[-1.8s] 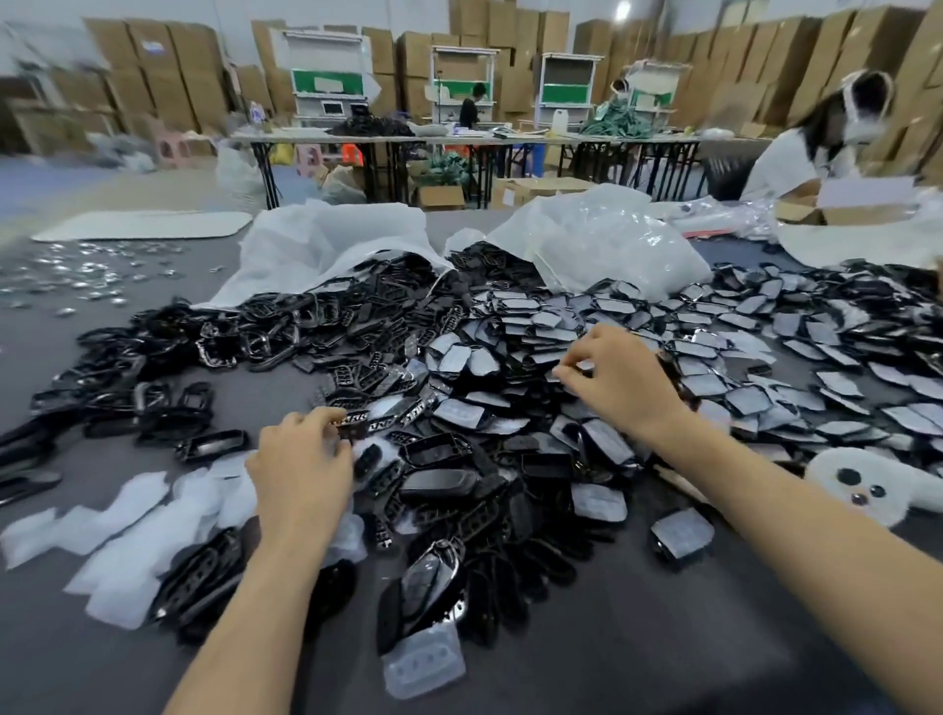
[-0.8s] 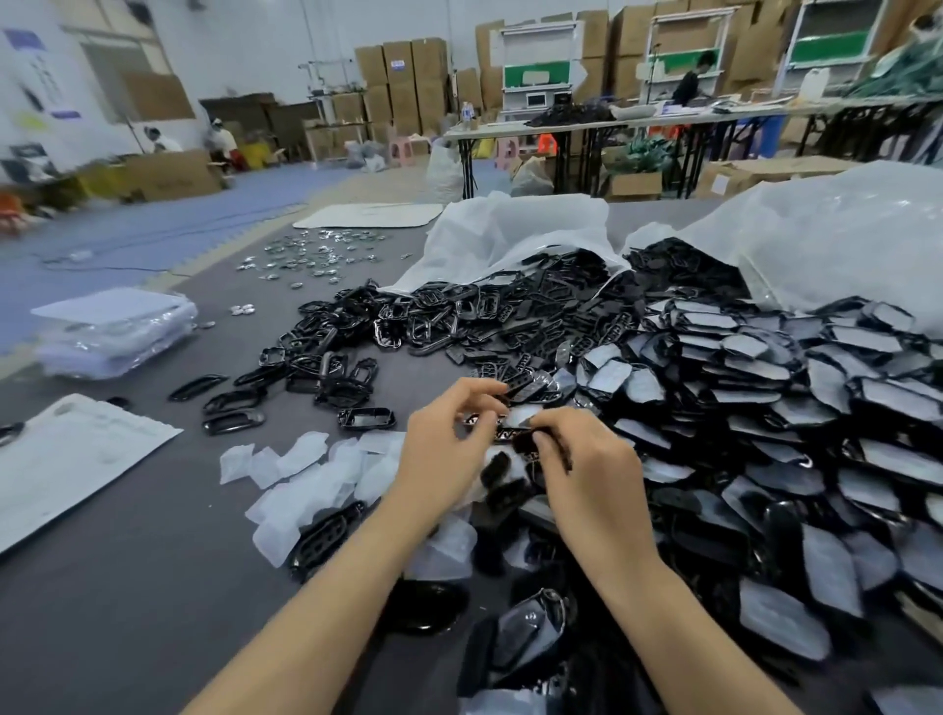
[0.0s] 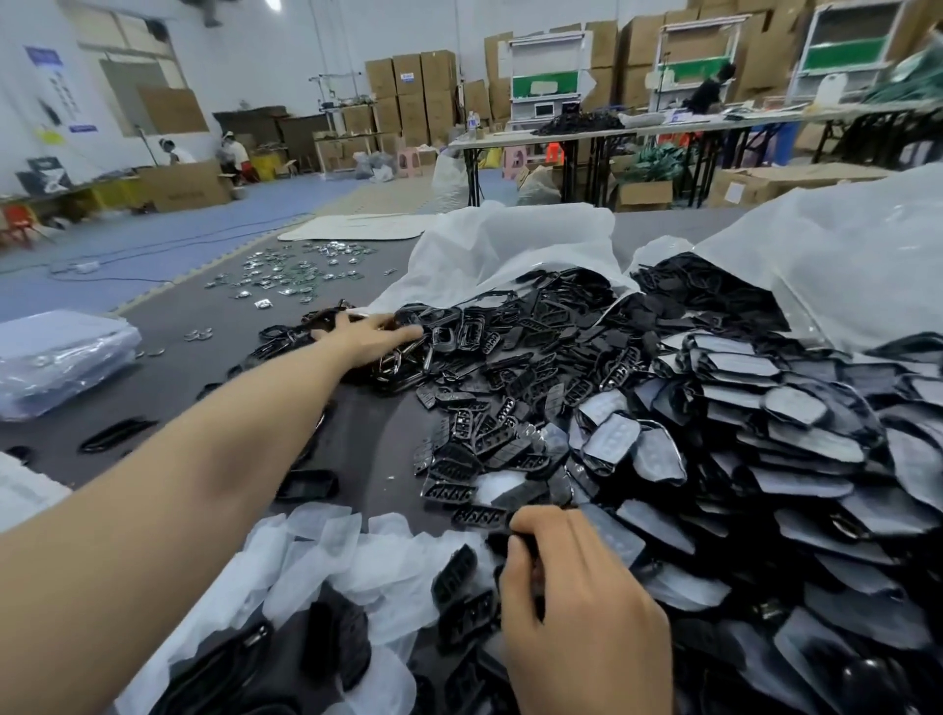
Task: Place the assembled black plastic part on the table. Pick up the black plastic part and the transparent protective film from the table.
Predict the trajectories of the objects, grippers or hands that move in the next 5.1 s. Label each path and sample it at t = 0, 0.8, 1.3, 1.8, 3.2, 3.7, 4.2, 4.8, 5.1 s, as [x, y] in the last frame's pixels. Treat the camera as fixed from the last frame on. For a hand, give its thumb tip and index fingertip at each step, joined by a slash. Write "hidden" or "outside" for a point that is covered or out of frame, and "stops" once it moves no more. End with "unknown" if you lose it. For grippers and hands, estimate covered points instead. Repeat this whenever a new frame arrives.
black plastic key fob frame: hidden [383, 343] [578, 539] [568, 522] [604, 542] [598, 541] [604, 547] [605, 550] [600, 554]
black plastic button insert: [513, 540] [584, 515] [622, 508] [610, 505] [601, 530] [598, 537] [602, 545] [602, 550] [596, 554]
left hand: [422, 328]/[385, 310] [388, 346]/[389, 353] [571, 535]/[577, 537] [575, 545]/[579, 511] [588, 563]/[600, 505] [586, 554]/[596, 557] [581, 547]/[594, 551] [569, 535]/[590, 538] [566, 533]/[579, 554]
right hand: [521, 532]/[501, 536] [572, 521]/[568, 500] [643, 502]/[650, 509] [626, 523]/[618, 505] [601, 569]/[574, 542] [600, 565]/[581, 553] [604, 564]/[602, 541] [600, 567]/[590, 534] [594, 570]/[616, 551]

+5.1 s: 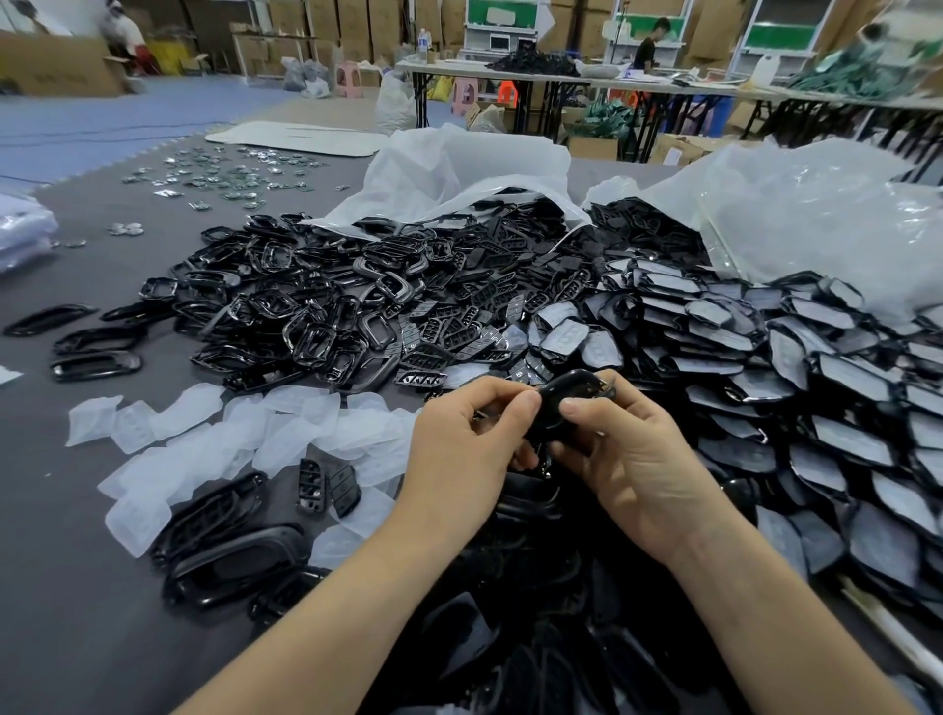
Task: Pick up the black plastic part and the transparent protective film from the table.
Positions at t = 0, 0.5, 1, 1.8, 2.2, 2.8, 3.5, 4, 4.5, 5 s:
black plastic key fob frame: [563, 402] [559, 399] [557, 397] [550, 387] [558, 390] [542, 413] [445, 368] [414, 355] [386, 344] [353, 337]
black plastic button insert: [560, 402] [557, 399] [557, 397] [550, 387] [556, 393] [543, 413] [447, 369] [414, 351] [386, 343] [353, 334]
left hand: [535, 393]/[546, 405] [539, 402]/[544, 402] [539, 405]/[548, 402] [546, 403]/[547, 394] [520, 414]/[559, 373] [527, 417]/[551, 405] [437, 363]/[451, 346] [405, 350]/[410, 331] [375, 345]/[375, 327] [347, 340]/[344, 316]
right hand: [560, 410]/[577, 396] [576, 396]/[567, 400] [576, 399]/[584, 398] [587, 383]/[576, 382] [573, 395]/[581, 365] [558, 409]/[559, 385] [628, 401]/[610, 378] [506, 434]/[501, 404] [542, 420]/[546, 429] [643, 388]/[618, 355]

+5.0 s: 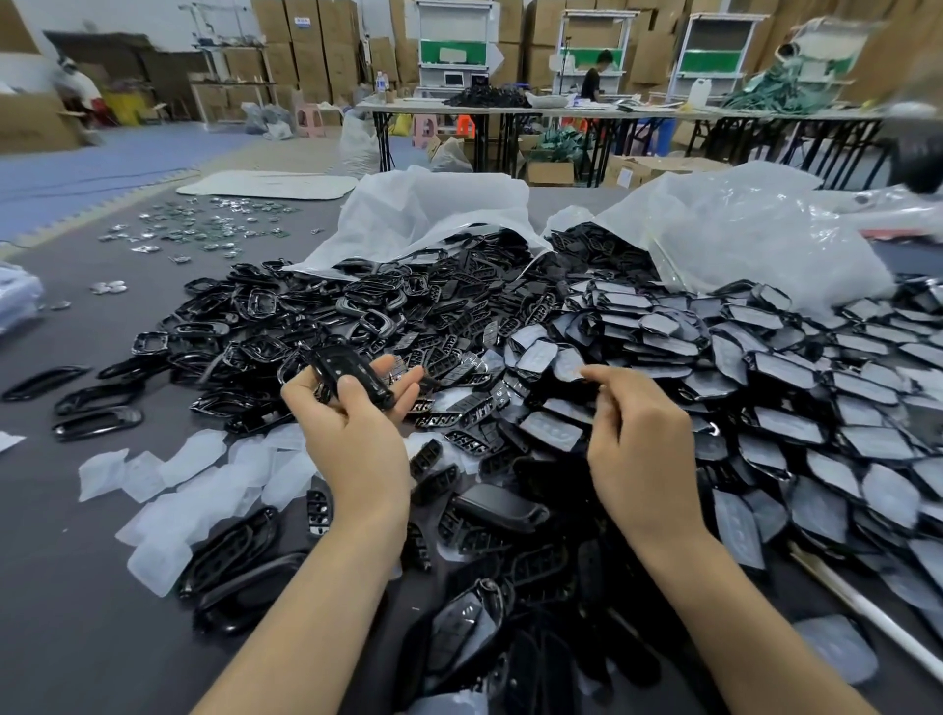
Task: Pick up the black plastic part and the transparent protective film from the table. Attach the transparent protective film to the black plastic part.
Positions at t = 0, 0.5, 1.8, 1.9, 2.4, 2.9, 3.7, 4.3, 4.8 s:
black plastic key fob frame: [348, 373] [316, 380] [487, 404] [487, 403] [478, 409] [474, 409] [474, 411] [491, 407] [502, 408]
black plastic button insert: [348, 370] [315, 377] [490, 402] [490, 401] [481, 404] [477, 409] [475, 407] [493, 405] hidden
transparent protective film: hidden [543, 431] [530, 405] [537, 403] [558, 393] [552, 399] [573, 395] [561, 408] [538, 429]
left hand: [343, 376]/[338, 355] [304, 383]/[298, 365] [483, 401]/[495, 386] [483, 402]/[498, 386] [474, 402]/[481, 347] [470, 402]/[509, 392] [470, 401]/[502, 368] [496, 413]/[506, 358] [508, 418]/[522, 373]
right hand: [606, 395]/[582, 368] [523, 423]/[509, 408] [535, 418]/[542, 412] [538, 418]/[546, 392] [552, 414]/[555, 412] [536, 417]/[546, 402] [556, 389]/[565, 395] [563, 388]/[567, 387] [534, 407]/[538, 407]

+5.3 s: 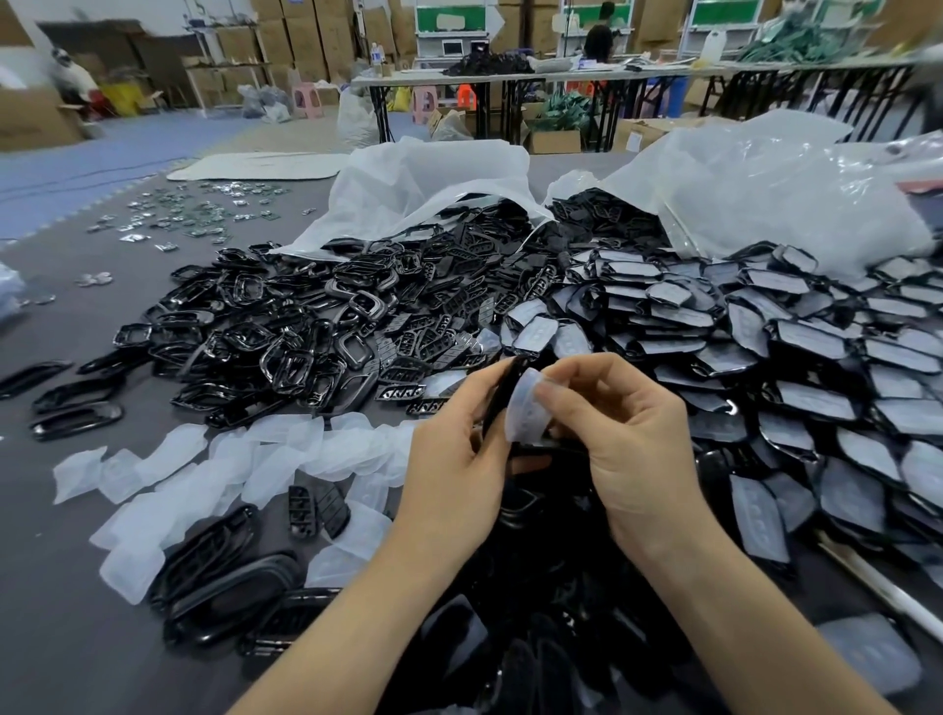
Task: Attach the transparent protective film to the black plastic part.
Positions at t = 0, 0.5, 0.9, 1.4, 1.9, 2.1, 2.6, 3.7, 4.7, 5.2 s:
black plastic key fob frame: [504, 395] [514, 392] [519, 392] [522, 399] [533, 419] [536, 429] [538, 431] [536, 422] [534, 415] [527, 420]
transparent protective film: [526, 408] [531, 406] [531, 405] [538, 408] [539, 421] [541, 426] [541, 431] [539, 422] [537, 413] [532, 418]
left hand: [521, 405]/[538, 360] [526, 398]/[542, 364] [526, 402]/[553, 371] [532, 401]/[566, 365] [548, 418]/[569, 397] [544, 407]/[567, 399] [529, 424]/[565, 405] [515, 405]/[552, 411] [525, 406]/[532, 389] [524, 408]/[534, 397]
right hand: [529, 385]/[536, 380] [531, 388]/[546, 388] [534, 382]/[542, 378] [540, 385]/[550, 383] [544, 404]/[532, 384] [545, 407]/[538, 393] [542, 403]/[538, 393] [554, 402]/[552, 395] [554, 393]/[556, 390] [545, 393]/[545, 396]

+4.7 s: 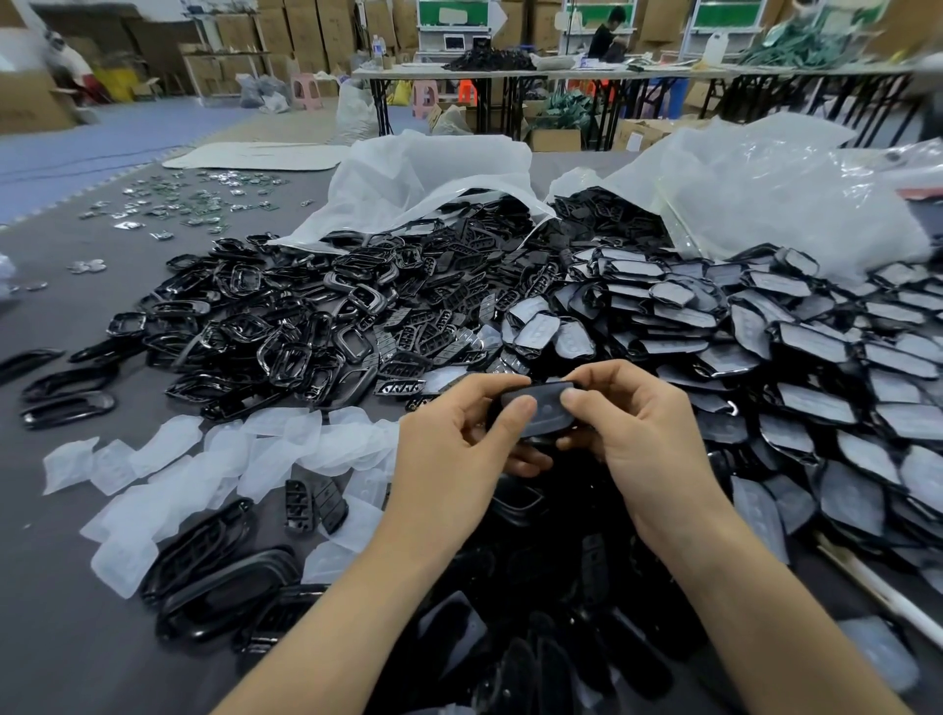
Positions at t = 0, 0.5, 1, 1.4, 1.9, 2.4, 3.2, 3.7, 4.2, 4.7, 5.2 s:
black plastic key fob frame: [536, 411] [530, 416] [530, 420] [527, 417] [522, 410] [549, 396] [554, 406] [538, 381] [544, 386] [553, 382] [615, 427]
transparent protective film: [539, 410] [534, 415] [536, 419] [533, 416] [529, 408] [550, 396] [563, 401] hidden hidden hidden [613, 426]
left hand: [528, 402]/[535, 385] [526, 404]/[537, 394] [532, 409]/[546, 399] [530, 404]/[546, 394] [517, 398]/[527, 394] [536, 413]/[547, 356] [543, 418]/[574, 390] [501, 363]/[554, 369] [508, 368]/[559, 382] [523, 384]/[564, 379] [605, 506]/[620, 404]
right hand: [557, 390]/[559, 387] [548, 389]/[548, 393] [546, 398]/[553, 392] [540, 394]/[544, 391] [562, 376]/[540, 381] [573, 382]/[573, 368] [575, 379]/[573, 383] [576, 372]/[564, 383] [583, 356]/[562, 378] [591, 342]/[588, 376] [626, 402]/[618, 392]

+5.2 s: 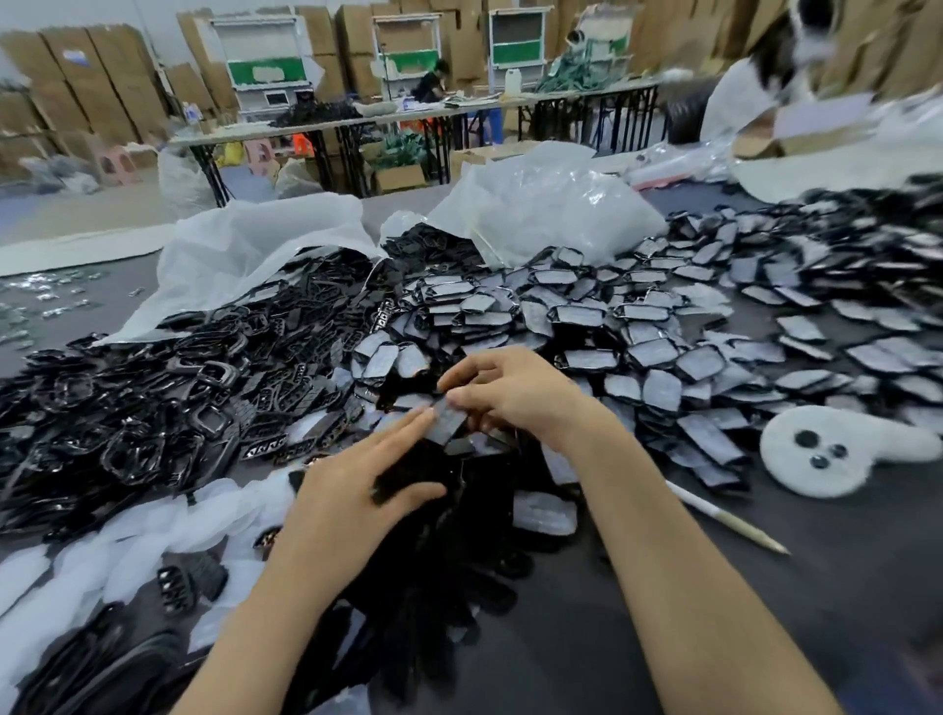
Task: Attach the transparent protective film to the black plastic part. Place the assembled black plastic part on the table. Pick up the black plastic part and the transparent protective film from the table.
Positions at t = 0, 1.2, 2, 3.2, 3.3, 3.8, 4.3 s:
black plastic button insert: hidden [372, 426] [379, 412] [379, 395] [379, 396] [385, 400] [401, 393]
black plastic key fob frame: hidden hidden [248, 420] [316, 414] [315, 415] [317, 418] [325, 405]
left hand: [443, 485]/[435, 403] [339, 423]/[340, 385] [245, 428]/[247, 398] [321, 411]/[324, 412] [320, 410]/[320, 417] [314, 403]/[295, 420] [328, 416]/[297, 376]
right hand: [451, 400]/[441, 394] [354, 432]/[355, 422] [374, 416]/[364, 408] [383, 398]/[377, 380] [386, 396]/[384, 387] [395, 391]/[385, 397] [401, 384]/[412, 381]

